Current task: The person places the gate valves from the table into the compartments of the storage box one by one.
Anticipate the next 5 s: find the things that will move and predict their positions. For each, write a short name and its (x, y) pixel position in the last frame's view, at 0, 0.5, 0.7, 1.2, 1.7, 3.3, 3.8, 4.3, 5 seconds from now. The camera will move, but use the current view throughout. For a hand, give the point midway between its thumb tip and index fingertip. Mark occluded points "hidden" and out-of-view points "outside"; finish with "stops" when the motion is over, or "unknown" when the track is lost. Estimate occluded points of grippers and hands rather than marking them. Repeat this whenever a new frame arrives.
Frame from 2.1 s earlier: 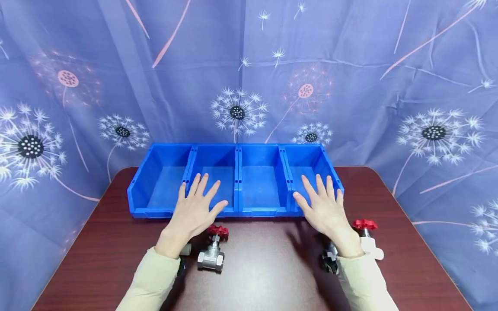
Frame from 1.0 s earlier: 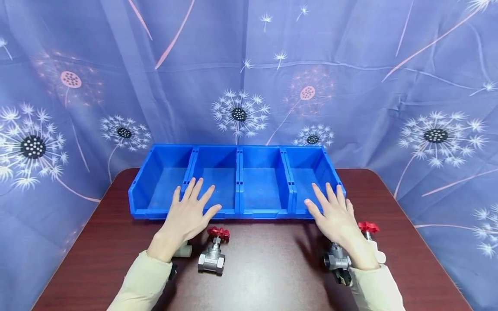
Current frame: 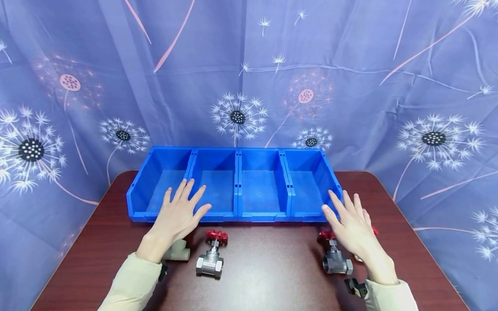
right hand: (329, 199) (337, 203) (338, 204) (346, 208) (351, 214) (367, 229) (360, 233) (359, 240) (353, 252)

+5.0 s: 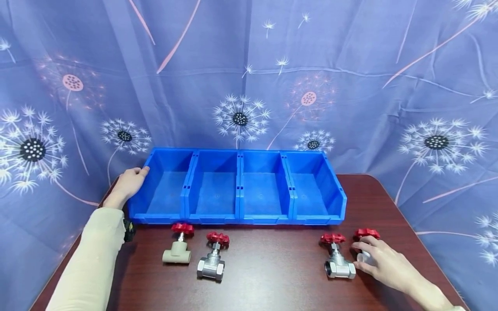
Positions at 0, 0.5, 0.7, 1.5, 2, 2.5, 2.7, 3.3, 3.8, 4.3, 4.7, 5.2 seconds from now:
white plastic gate valve with red handwheel: (370, 249) (369, 248) (369, 248) (371, 237) (367, 222) (349, 208) (339, 204) (317, 196) (309, 192) (307, 188) stops
right hand: (355, 256) (361, 262) (361, 264) (365, 252) (361, 237) (346, 225) (339, 222) (316, 210) (305, 204) (304, 197) stops

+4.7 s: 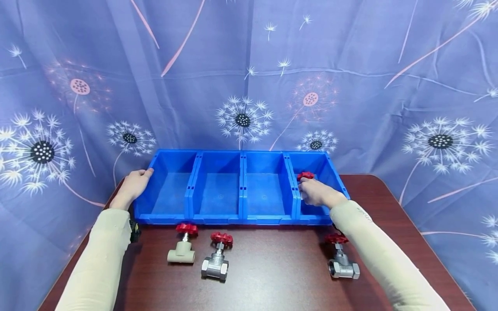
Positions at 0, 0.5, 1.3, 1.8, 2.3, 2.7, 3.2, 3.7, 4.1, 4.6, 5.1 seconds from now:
right hand: (304, 197) (304, 198) (304, 198) (303, 198) (307, 200) (321, 209) (331, 213) (344, 226) (337, 253) (337, 265) (334, 273)

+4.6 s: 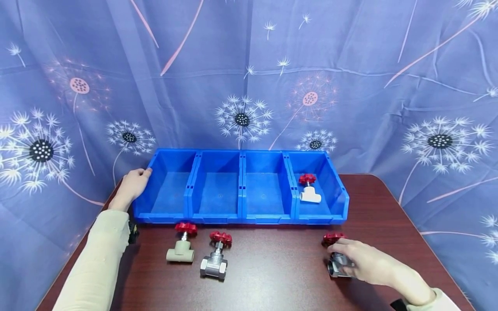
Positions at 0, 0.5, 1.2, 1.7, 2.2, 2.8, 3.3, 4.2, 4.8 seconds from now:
silver metal gate valve with red handwheel: (339, 256) (339, 255) (339, 255) (338, 255) (336, 255) (330, 243) (316, 230) (280, 201) (268, 185)
right hand: (336, 264) (332, 272) (334, 272) (335, 272) (334, 270) (330, 260) (317, 247) (280, 217) (267, 198)

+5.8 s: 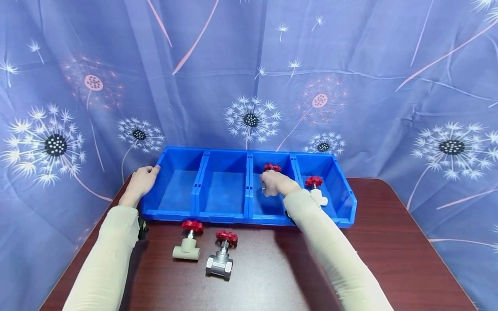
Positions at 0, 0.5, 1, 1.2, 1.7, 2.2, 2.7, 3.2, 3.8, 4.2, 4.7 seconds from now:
right hand: (268, 190) (265, 193) (263, 194) (262, 193) (262, 192) (259, 187) (260, 186) (264, 188) (282, 193) (306, 187) (332, 181)

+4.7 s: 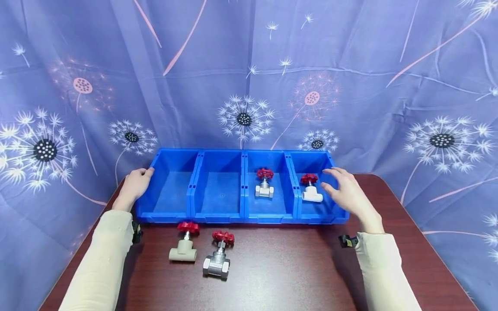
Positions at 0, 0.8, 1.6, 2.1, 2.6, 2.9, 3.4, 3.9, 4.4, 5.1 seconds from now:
left hand: (154, 170) (154, 170) (154, 171) (153, 174) (152, 172) (151, 172) (151, 169) (165, 173) (188, 182) (214, 213)
right hand: (326, 178) (339, 175) stops

